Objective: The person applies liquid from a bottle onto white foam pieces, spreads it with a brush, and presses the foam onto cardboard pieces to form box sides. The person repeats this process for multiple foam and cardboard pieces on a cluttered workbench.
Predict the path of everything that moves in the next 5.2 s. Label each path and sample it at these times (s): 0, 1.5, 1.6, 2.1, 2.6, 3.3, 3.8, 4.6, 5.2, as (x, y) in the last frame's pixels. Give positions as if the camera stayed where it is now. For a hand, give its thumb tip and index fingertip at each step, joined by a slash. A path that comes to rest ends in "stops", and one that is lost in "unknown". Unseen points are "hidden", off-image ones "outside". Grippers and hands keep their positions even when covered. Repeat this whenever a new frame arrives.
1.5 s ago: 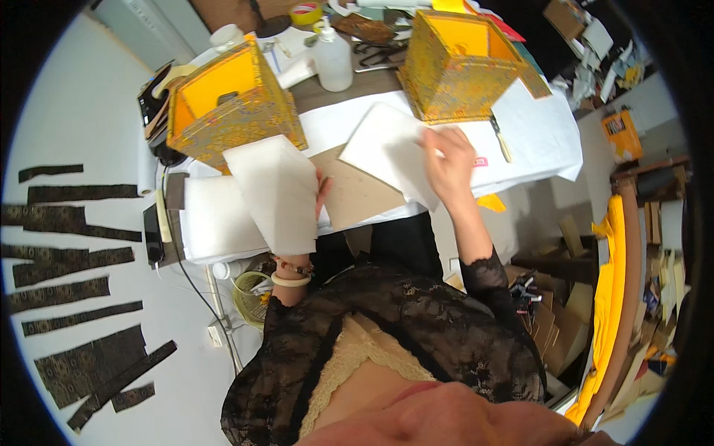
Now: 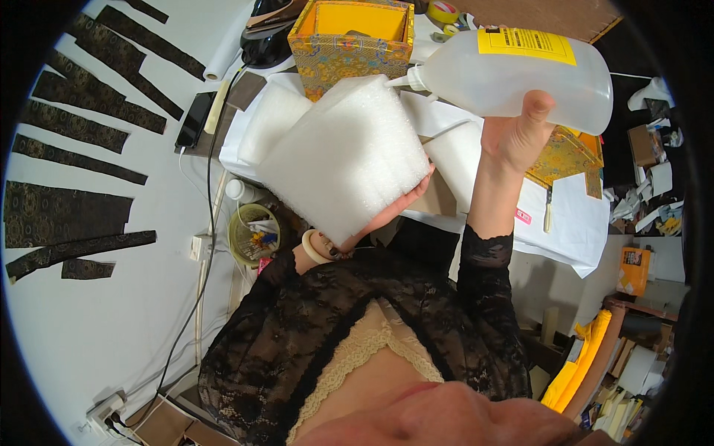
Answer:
white foam sheet: (346, 158) (330, 144) (330, 145) (349, 157) (341, 150) (372, 162) (363, 152) (375, 127) (378, 137)
clear glue bottle with yellow label: (515, 78) (513, 145) (515, 144) (530, 100) (526, 138) (444, 114) (442, 133) (444, 191) (467, 143)
left hand: (367, 145)/(403, 140) (364, 139)/(397, 134) (365, 138)/(399, 134) (373, 145)/(413, 146) (370, 142)/(406, 139) (381, 138)/(419, 131) (384, 142)/(417, 133) (402, 197)/(409, 165) (402, 152)/(426, 139)
right hand: (544, 102)/(551, 52) (520, 170)/(542, 117) (522, 168)/(544, 116) (551, 127)/(565, 77) (535, 164)/(557, 114) (481, 147)/(494, 64) (477, 165)/(482, 85) (476, 233)/(475, 135) (501, 180)/(503, 102)

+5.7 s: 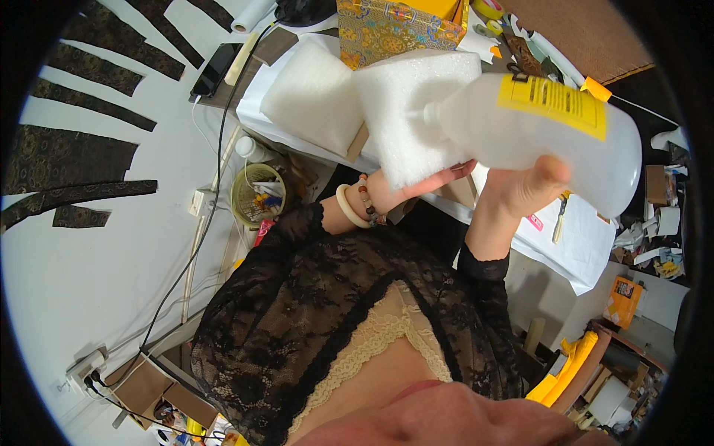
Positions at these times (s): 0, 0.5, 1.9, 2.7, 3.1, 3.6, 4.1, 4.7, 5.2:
white foam sheet: (413, 111) (408, 101) (404, 112) (400, 107) (396, 106) (392, 105) (384, 98) stops
clear glue bottle with yellow label: (538, 132) (528, 168) (550, 139) (563, 141) (575, 136) (566, 159) (575, 160) (575, 163) (583, 152)
left hand: (436, 121)/(466, 118) (430, 141)/(453, 123) (420, 113)/(461, 118) (420, 112)/(461, 119) unknown
right hand: (555, 167)/(570, 105) (542, 205)/(553, 135) (552, 172)/(573, 116) (559, 162)/(587, 126) (564, 159)/(594, 124) (561, 186)/(582, 142) (564, 182)/(592, 144) (561, 174)/(593, 146) (558, 164)/(589, 139)

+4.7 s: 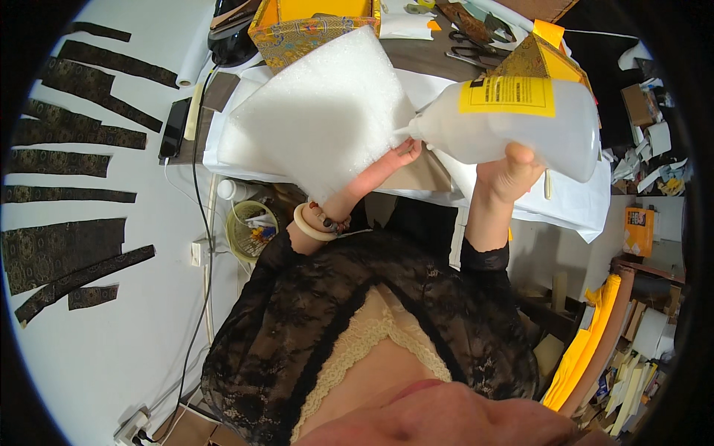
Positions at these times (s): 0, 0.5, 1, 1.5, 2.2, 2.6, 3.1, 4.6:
white foam sheet: (325, 111) (322, 110) (277, 119) (293, 126) (317, 120) (323, 127) (317, 132) (412, 129)
clear glue bottle with yellow label: (505, 123) (507, 106) (417, 52) (416, 33) stops
white foam panel with cardboard backing: (460, 173) (460, 173) (460, 173) (460, 173) (460, 173) (455, 134) (561, 90) (575, 87)
brown cardboard piece: (419, 173) (419, 173) (419, 173) (419, 173) (406, 139) (410, 176) stops
left hand: (371, 121)/(397, 115) (361, 116)/(391, 109) (312, 112)/(332, 97) (336, 125)/(341, 120) (312, 139)/(330, 126) (342, 142)/(340, 124) (334, 159)/(330, 140) (417, 107)/(388, 87)
right hand: (512, 134)/(545, 88) (505, 124)/(539, 82) (434, 48)/(414, 41) (431, 44)/(408, 40) (391, 188)/(397, 167) (442, 186)/(456, 154) (568, 154)/(583, 133) (461, 142)/(466, 135)

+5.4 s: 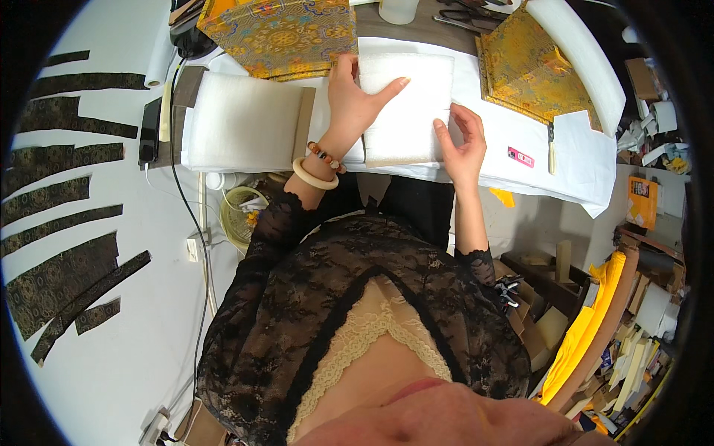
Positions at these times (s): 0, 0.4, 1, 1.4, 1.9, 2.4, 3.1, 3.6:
brown cardboard piece: (402, 163) (402, 163) (402, 163) (402, 163) (402, 163) (402, 163) (447, 148) (467, 132)
left hand: (398, 82)/(366, 63) (351, 95)/(334, 81) (391, 140)/(352, 95) (390, 138)/(355, 98) unknown
right hand: (437, 122)/(454, 106) (440, 146)/(483, 122) (384, 77)/(412, 24) (384, 77)/(412, 31) (382, 78)/(409, 34) (382, 79)/(408, 37) (523, 124)/(525, 129) (508, 201)/(512, 199)

